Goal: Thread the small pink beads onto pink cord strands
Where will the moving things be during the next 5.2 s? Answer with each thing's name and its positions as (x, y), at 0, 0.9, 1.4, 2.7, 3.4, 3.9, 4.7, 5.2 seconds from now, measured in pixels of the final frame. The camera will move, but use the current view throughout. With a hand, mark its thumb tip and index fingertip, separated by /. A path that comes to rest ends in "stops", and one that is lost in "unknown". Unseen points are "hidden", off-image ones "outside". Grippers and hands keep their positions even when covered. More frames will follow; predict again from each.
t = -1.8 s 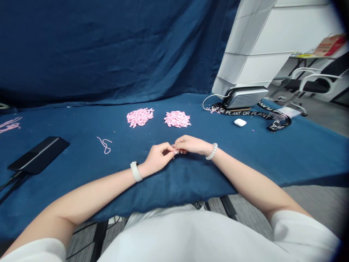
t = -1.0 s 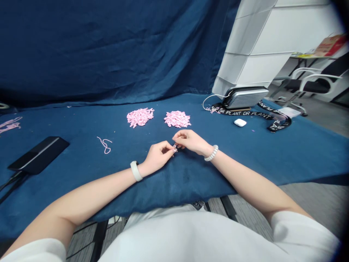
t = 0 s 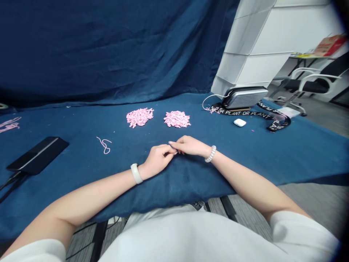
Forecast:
small knotted pink cord: (176, 151) hidden hidden (168, 143) (169, 145) (171, 148) hidden hidden
left hand: (174, 153)/(177, 155) (174, 155)/(177, 157) (173, 154)/(176, 157) (168, 141)/(165, 143) (170, 143)/(167, 146) (172, 145)/(169, 148) (166, 138)/(166, 141) (168, 139)/(166, 140)
right hand: (170, 143)/(179, 153) (168, 146)/(181, 155) (171, 146)/(178, 154) (170, 146)/(172, 148) (172, 145)/(171, 146) (172, 148)/(172, 149) (172, 148)/(168, 146) (172, 149)/(171, 150)

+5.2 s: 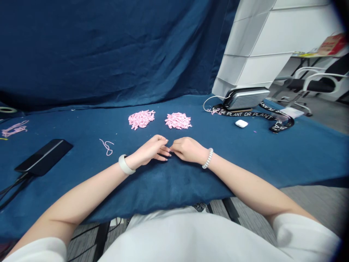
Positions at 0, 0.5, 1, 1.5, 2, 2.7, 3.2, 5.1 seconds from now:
left hand: (169, 140)/(167, 142) (170, 136)/(167, 130) (170, 141)/(169, 141) (169, 137)/(168, 138) (170, 139)/(171, 138) (167, 138)/(166, 139) (169, 140)/(168, 141) (112, 123)/(107, 125)
right hand: (174, 151)/(173, 152) (169, 154)/(171, 154) (172, 140)/(172, 144) (173, 138)/(171, 140) (172, 139)/(169, 139) (173, 139)/(171, 138) (170, 141)/(169, 142) (167, 152)/(164, 150)

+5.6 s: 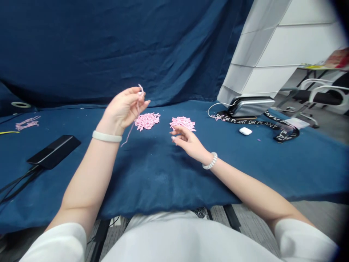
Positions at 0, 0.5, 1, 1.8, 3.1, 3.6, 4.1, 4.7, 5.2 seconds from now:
thin pink cord strand: (134, 119) (163, 157) (162, 155) (165, 149) (166, 151) (171, 157) (177, 153) (180, 150) (178, 154)
left hand: (145, 98)/(142, 91) (167, 139)/(165, 132) (157, 139)/(156, 136) (161, 141)/(156, 136) (160, 143)/(160, 144) (159, 140)/(159, 145) (167, 147)/(167, 150) (171, 153)/(171, 152) (170, 151)/(168, 154)
right hand: (173, 139)/(172, 128) (166, 149)/(164, 156) (165, 170)/(167, 167) (167, 155)/(166, 160) (166, 157)/(163, 156) (179, 140)/(176, 136) (190, 132)/(190, 127) (195, 129)/(200, 123) (190, 128)/(191, 128)

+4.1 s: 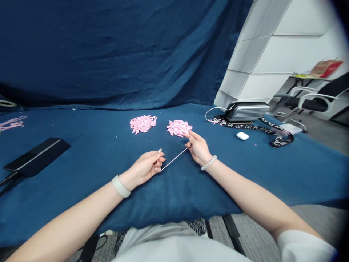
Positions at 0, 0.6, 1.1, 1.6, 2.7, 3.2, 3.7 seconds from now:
thin pink cord strand: (174, 159) (177, 156) (175, 160) (164, 171) stops
left hand: (163, 152)/(163, 155) (168, 159)/(168, 158) (166, 157)/(164, 160) (165, 155)/(166, 155) (166, 158)/(167, 157) (168, 159)/(170, 156) (168, 159)/(170, 159)
right hand: (187, 137)/(188, 131) (192, 133)/(197, 128) (188, 133)/(188, 132) (168, 154)/(166, 152) (169, 157)/(170, 151) stops

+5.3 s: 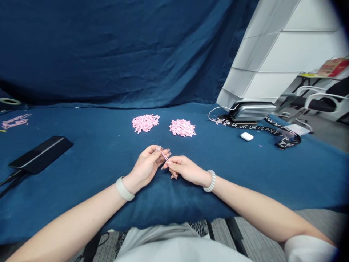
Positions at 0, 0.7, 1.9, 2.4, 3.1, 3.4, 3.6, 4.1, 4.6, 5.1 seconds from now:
thin pink cord strand: (165, 157) (169, 173) (174, 162) (174, 164) (172, 168) (170, 166) (166, 161) (171, 161) (173, 158) (170, 161)
left hand: (163, 149)/(160, 151) (172, 163)/(168, 166) (171, 154)/(169, 151) (174, 158)/(171, 149) (173, 154)/(172, 157) (169, 150)/(169, 153) stops
right hand: (166, 164)/(165, 170) (170, 176)/(169, 177) (175, 150)/(171, 149) (171, 156)/(171, 161) (173, 148)/(174, 154) (170, 175)/(176, 167) (170, 168)/(176, 168) (178, 148)/(180, 154) (179, 150)/(181, 153) (178, 160)/(176, 155)

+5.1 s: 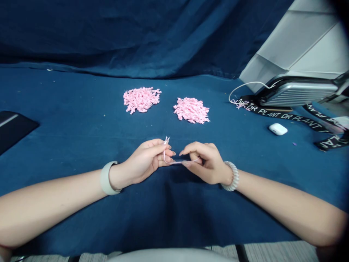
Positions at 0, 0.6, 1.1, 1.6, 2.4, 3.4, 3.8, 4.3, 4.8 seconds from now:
right hand: (186, 163)/(183, 155) (185, 163)/(179, 159) (186, 160)/(178, 150) (185, 161)/(174, 150) (187, 174)/(171, 141) (196, 163)/(170, 143) (195, 163)/(170, 148) (195, 149)/(176, 144) (199, 138)/(173, 140)

